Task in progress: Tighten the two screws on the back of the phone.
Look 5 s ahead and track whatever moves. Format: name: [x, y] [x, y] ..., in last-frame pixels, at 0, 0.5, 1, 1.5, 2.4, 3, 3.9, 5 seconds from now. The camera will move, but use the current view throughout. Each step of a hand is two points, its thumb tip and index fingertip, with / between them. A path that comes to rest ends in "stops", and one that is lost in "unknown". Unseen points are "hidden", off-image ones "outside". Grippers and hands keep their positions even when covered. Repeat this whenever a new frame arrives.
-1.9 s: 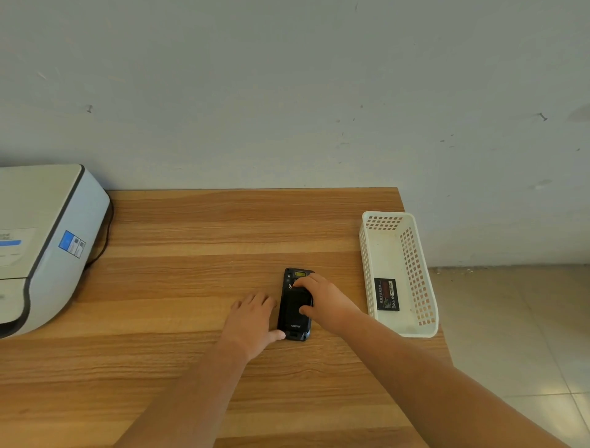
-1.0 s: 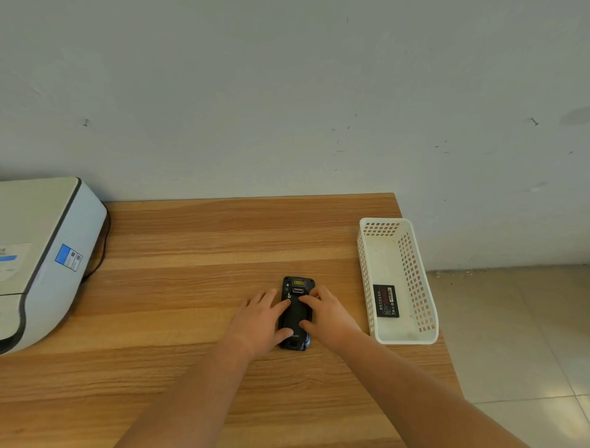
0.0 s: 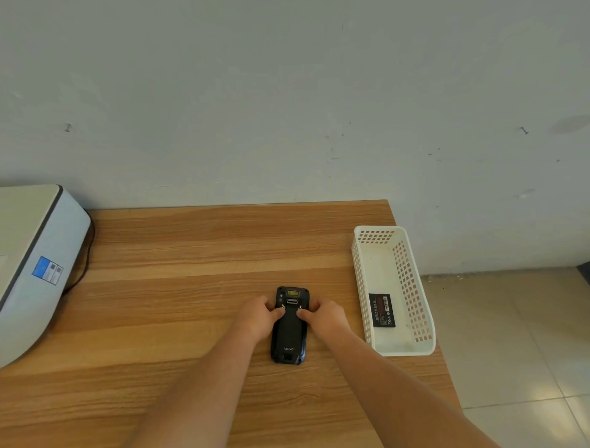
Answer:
left hand: [282, 307]/[274, 308] [283, 315]/[275, 307] [283, 333]/[272, 309] [281, 319]/[284, 300] [283, 317]/[283, 299] [284, 319]/[289, 296] [281, 319]/[289, 300] [281, 321]/[290, 295]
right hand: [299, 309]/[308, 309] [299, 311]/[308, 309] [296, 335]/[303, 312] [300, 324]/[297, 303] [296, 328]/[298, 303] [296, 330]/[293, 302] [298, 329]/[301, 309] [297, 330]/[303, 311]

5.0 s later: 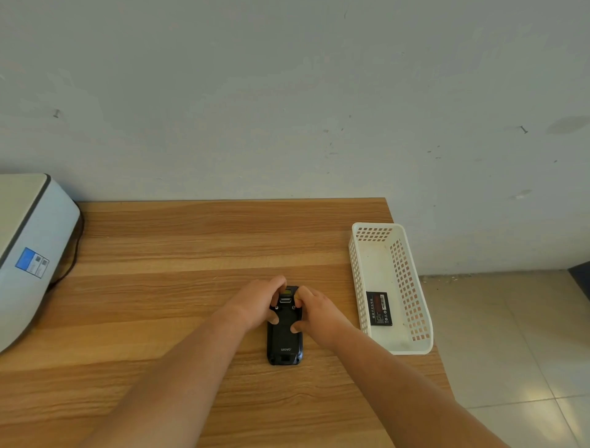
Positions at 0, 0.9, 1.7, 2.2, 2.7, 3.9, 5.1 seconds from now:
left hand: [276, 318]/[286, 292] [281, 325]/[272, 288] [281, 323]/[273, 289] [280, 324]/[272, 291] [279, 319]/[269, 302] [282, 309]/[269, 305] [278, 340]/[267, 327]
right hand: [293, 328]/[298, 308] [292, 326]/[295, 306] [291, 327]/[288, 296] [293, 326]/[291, 295] [298, 310]/[307, 304] [289, 311]/[303, 311] [294, 339]/[307, 333]

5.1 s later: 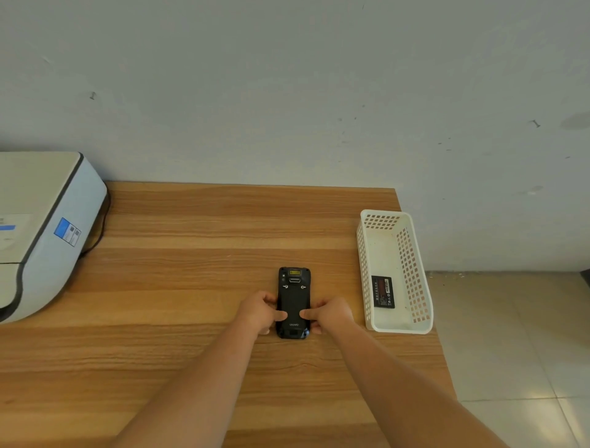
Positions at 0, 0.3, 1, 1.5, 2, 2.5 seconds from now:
left hand: [286, 314]/[276, 303] [286, 316]/[278, 305] [284, 301]/[278, 299] [286, 289]/[272, 292] [288, 309]/[279, 300] [287, 290]/[271, 293]
right hand: [301, 314]/[313, 309] [302, 315]/[313, 310] [305, 305]/[314, 300] [301, 292]/[311, 296] [302, 307]/[314, 303] [300, 297]/[314, 288]

